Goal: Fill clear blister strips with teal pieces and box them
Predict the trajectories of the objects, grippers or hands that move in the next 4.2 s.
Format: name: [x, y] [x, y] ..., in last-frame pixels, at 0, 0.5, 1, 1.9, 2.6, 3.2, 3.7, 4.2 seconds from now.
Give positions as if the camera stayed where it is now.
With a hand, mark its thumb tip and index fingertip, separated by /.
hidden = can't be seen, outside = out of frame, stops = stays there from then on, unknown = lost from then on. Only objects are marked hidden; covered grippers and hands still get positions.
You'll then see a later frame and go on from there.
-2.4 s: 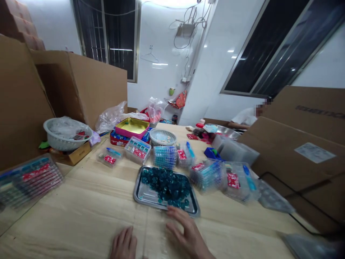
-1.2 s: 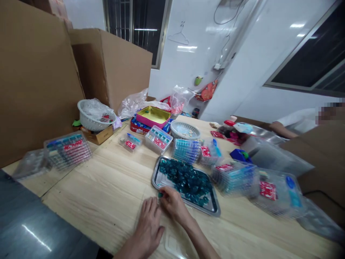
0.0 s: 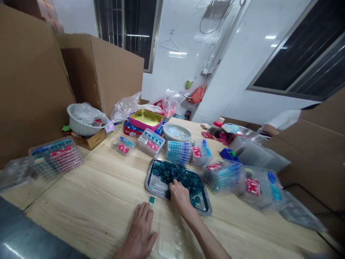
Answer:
teal square piece: hidden [158, 205] [155, 204] [151, 206] hidden hidden hidden hidden
left hand: [151, 234]/[154, 212] [157, 205]/[156, 204] [154, 203]/[151, 200] [146, 204]/[151, 205] [150, 204]/[151, 208] [148, 203]/[150, 206] [146, 201]/[148, 202] [158, 204]/[156, 197]
right hand: [174, 189]/[170, 191] [160, 207]/[160, 203] [156, 208]/[158, 203] [156, 208]/[152, 211] [164, 195]/[161, 195] [180, 191]/[176, 189] [175, 190]/[175, 189] [159, 207]/[160, 202]

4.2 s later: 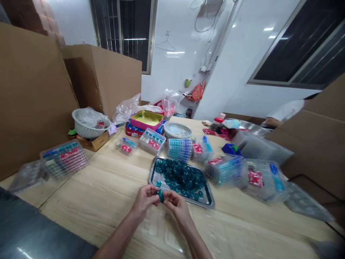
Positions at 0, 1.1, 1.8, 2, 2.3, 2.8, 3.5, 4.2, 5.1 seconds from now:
teal square piece: [161, 194] [156, 205] [152, 203] [150, 204] [149, 202] [149, 201] [150, 200] hidden hidden
left hand: [161, 197]/[159, 192] [154, 207]/[154, 204] [152, 206]/[150, 203] [148, 204]/[148, 199] [147, 204]/[149, 202] [146, 206]/[151, 198] [151, 203]/[149, 201] [149, 197]/[147, 198] [148, 205]/[148, 204]
right hand: [162, 200]/[163, 196] [156, 208]/[158, 203] [153, 204]/[156, 199] [150, 203]/[154, 202] [152, 201]/[151, 204] [152, 203]/[151, 202] [153, 202]/[148, 203] [149, 205]/[147, 204] [152, 207]/[154, 203]

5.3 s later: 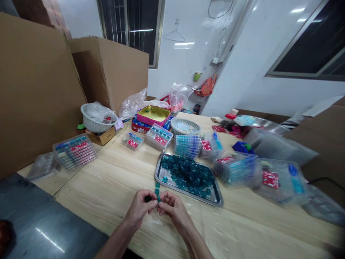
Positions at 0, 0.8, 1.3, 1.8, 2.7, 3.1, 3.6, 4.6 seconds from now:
teal square piece: [158, 199] [157, 204] [156, 207] hidden hidden [155, 210] stops
teal square piece: [148, 199] [146, 200] [149, 201] [153, 201] [157, 213] [157, 217] [151, 219] [151, 219]
teal square piece: hidden hidden hidden hidden hidden hidden [165, 178] [194, 202]
left hand: [158, 203]/[158, 200] [154, 203]/[154, 198] [154, 201]/[155, 203] [150, 186]/[159, 196] [157, 213]/[155, 209] [152, 215]/[156, 216] [150, 223]/[154, 224] [189, 199]/[192, 202]
right hand: [157, 204]/[160, 201] [158, 205]/[159, 202] [163, 205]/[157, 207] [157, 207]/[152, 204] [157, 213]/[161, 211] [163, 216]/[159, 218] [169, 181]/[164, 179] [198, 200]/[192, 201]

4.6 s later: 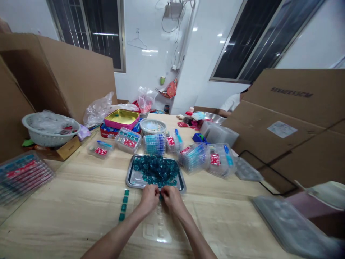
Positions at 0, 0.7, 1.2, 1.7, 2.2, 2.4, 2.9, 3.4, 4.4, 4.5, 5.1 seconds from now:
teal square piece: hidden [178, 181] [164, 194] [158, 209] [155, 209] stops
teal square piece: hidden hidden hidden hidden [171, 186] [171, 186] [158, 208] [155, 218] [153, 216] stops
teal square piece: hidden hidden hidden hidden hidden hidden hidden hidden hidden [165, 184] [154, 199]
left hand: [158, 194]/[161, 196] [154, 198]/[156, 202] [164, 196]/[161, 190] [153, 209]/[157, 210] [153, 209]/[157, 211] [153, 200]/[156, 204] [160, 205]/[157, 202] [153, 215]/[155, 215] [152, 217]/[154, 215] [152, 212]/[152, 213] [156, 199]/[155, 195]
right hand: [164, 193]/[159, 196] [178, 183]/[175, 182] [163, 196]/[165, 195] [161, 211]/[158, 213] [172, 184]/[170, 184] [170, 185]/[170, 184] [159, 205]/[160, 201] [159, 217]/[157, 215] [167, 185]/[163, 184] [167, 184]/[164, 184] [156, 198]/[159, 197]

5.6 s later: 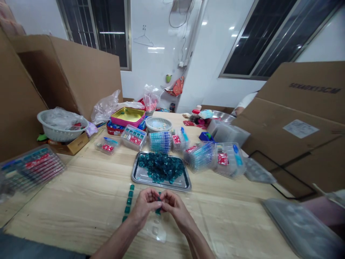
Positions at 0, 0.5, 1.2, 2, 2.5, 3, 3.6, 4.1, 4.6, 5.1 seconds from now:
teal square piece: [161, 201] [159, 208] [156, 219] [155, 217] hidden hidden [156, 218] stops
teal square piece: hidden hidden hidden hidden hidden [173, 183] [160, 203] [155, 228] [155, 228] hidden
left hand: [164, 205]/[160, 198] [159, 206]/[157, 200] [149, 217]/[156, 217] [150, 215]/[156, 217] [155, 222]/[158, 221] [156, 217]/[157, 215] [161, 204]/[160, 202] [153, 225]/[154, 221] [148, 224]/[155, 228] [148, 223]/[155, 225]
right hand: [159, 202]/[162, 201] [159, 204]/[163, 203] [164, 218]/[161, 217] [162, 220]/[155, 223] [171, 202]/[167, 202] [175, 180]/[174, 179] [160, 205]/[164, 202] [161, 231]/[162, 226] [163, 225]/[156, 229] [157, 231]/[150, 236]

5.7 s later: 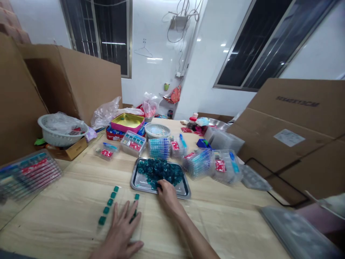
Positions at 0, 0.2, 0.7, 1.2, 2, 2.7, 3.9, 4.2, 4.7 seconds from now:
clear blister tray: [120, 212] [106, 210] [103, 208] stops
clear blister tray: [189, 227] [189, 227] [186, 231] [145, 225] [149, 225] stops
teal square piece: [116, 189] [103, 186] stops
teal square piece: [113, 195] [100, 192] stops
teal square piece: [110, 202] [96, 199] stops
teal square piece: [106, 210] [92, 207] [90, 205] stops
teal square piece: [102, 220] [87, 217] [85, 215] stops
teal square piece: [137, 196] [125, 191] stops
teal square piece: hidden hidden [169, 190] [159, 188] [153, 208] [153, 200] stops
teal square piece: hidden hidden hidden hidden hidden hidden [152, 191] [155, 198] [154, 212]
left hand: [137, 242]/[143, 214] [129, 232]/[133, 205] outside/[192, 231] [148, 227]/[150, 218] [153, 205]/[151, 203] [149, 198]/[152, 198] [153, 191]/[151, 191] [155, 200]/[152, 197] [154, 211]/[153, 206]
right hand: [162, 188]/[157, 186] [161, 188]/[157, 187] [171, 190]/[167, 189] [160, 190]/[158, 188] [153, 203]/[155, 202] [154, 198]/[154, 201] [153, 194]/[155, 192] [156, 198]/[158, 198] [156, 217]/[155, 210]

